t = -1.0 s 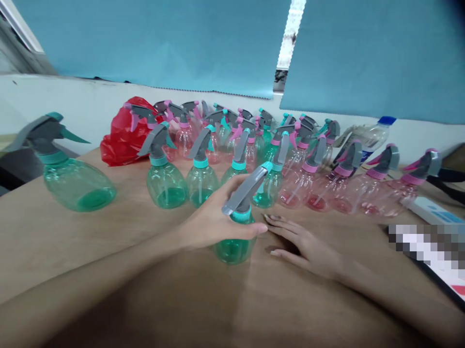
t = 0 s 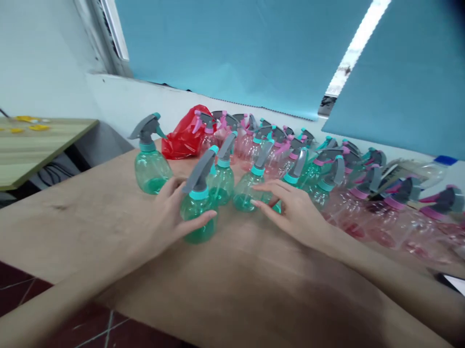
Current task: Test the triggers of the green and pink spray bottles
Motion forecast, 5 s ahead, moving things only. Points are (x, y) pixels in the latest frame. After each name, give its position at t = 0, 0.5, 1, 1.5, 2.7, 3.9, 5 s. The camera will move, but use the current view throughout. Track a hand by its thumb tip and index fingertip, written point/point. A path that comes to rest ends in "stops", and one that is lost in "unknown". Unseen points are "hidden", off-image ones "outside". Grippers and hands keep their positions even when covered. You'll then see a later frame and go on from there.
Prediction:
green spray bottle with grey and teal trigger: (198, 207) (180, 179) (186, 174) (186, 167) stops
green spray bottle with grey and teal trigger: (222, 177) (222, 177) (219, 180) (217, 190) (330, 235) hidden (332, 231)
left hand: (214, 210)/(203, 187) (190, 180)/(180, 164) (193, 174)/(186, 153) (188, 196)/(176, 168) (353, 223)/(367, 204) unknown
right hand: (258, 203)/(251, 192) (219, 183)/(232, 160) (208, 179)/(227, 165) (207, 193)/(224, 175) (335, 270)/(324, 234) (332, 260)/(320, 235) (338, 265)/(323, 241)

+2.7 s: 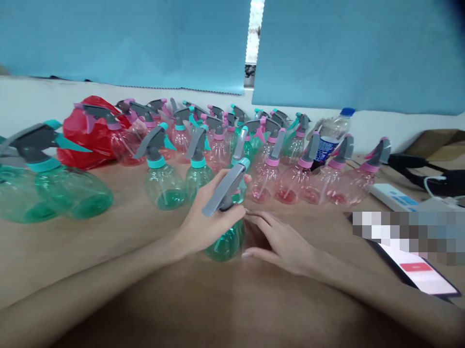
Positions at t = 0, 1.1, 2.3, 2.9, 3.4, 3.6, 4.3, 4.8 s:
right hand: (245, 254)/(242, 219) (252, 242)/(246, 219) (258, 245)/(249, 223) stops

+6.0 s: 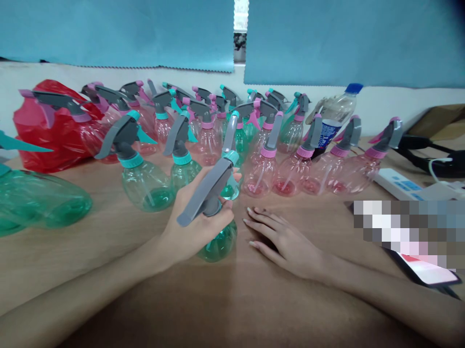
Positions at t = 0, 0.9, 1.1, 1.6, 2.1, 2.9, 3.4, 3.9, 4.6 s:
left hand: (228, 204)/(236, 176) (227, 201)/(236, 175) (229, 201)/(237, 176) (228, 201)/(235, 183) (228, 201)/(232, 194) (229, 203)/(237, 173) (231, 202)/(237, 172) (227, 206)/(238, 172) (231, 216)/(243, 173)

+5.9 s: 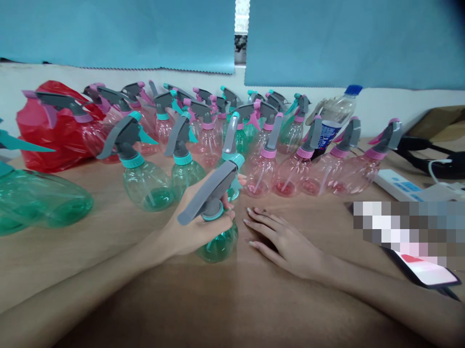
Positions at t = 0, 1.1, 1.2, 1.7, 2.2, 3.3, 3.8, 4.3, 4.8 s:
left hand: (234, 211)/(236, 198) (237, 211)/(244, 180) (237, 212)/(242, 181) (235, 212)/(239, 185) (234, 210)/(241, 196) (233, 212)/(238, 202) (236, 211)/(242, 187) stops

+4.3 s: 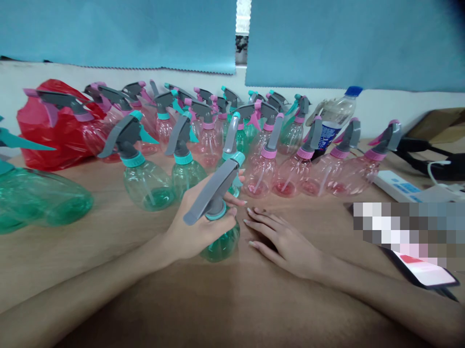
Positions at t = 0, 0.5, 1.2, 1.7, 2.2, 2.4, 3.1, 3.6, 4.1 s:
green spray bottle with grey and teal trigger: (219, 225) (219, 225) (217, 224) (218, 225) (220, 225) (220, 226) (122, 260) (35, 259) (89, 201)
left hand: (235, 211)/(242, 183) (234, 211)/(242, 184) (235, 208)/(237, 196) (236, 209)/(241, 199) (237, 211)/(247, 176) (237, 211)/(247, 172) (137, 232)/(125, 195) (24, 254)/outside outside

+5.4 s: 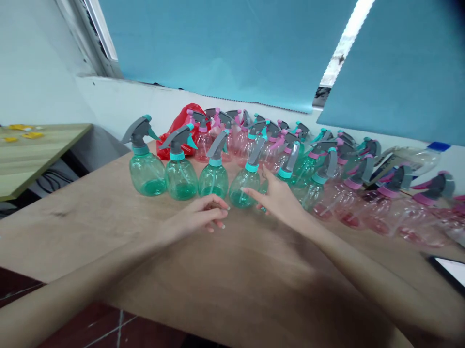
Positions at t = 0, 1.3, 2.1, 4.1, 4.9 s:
green spray bottle with grey and teal trigger: (247, 182) (275, 219) (316, 226) (323, 223) (323, 222)
left hand: (232, 212)/(228, 211) (295, 204)/(294, 187) (338, 213)/(350, 192) (346, 212)/(352, 189) (348, 209)/(347, 188)
right hand: (244, 190)/(256, 166) (262, 240)/(277, 208) (327, 256)/(318, 227) (328, 254)/(316, 225) (331, 252)/(318, 226)

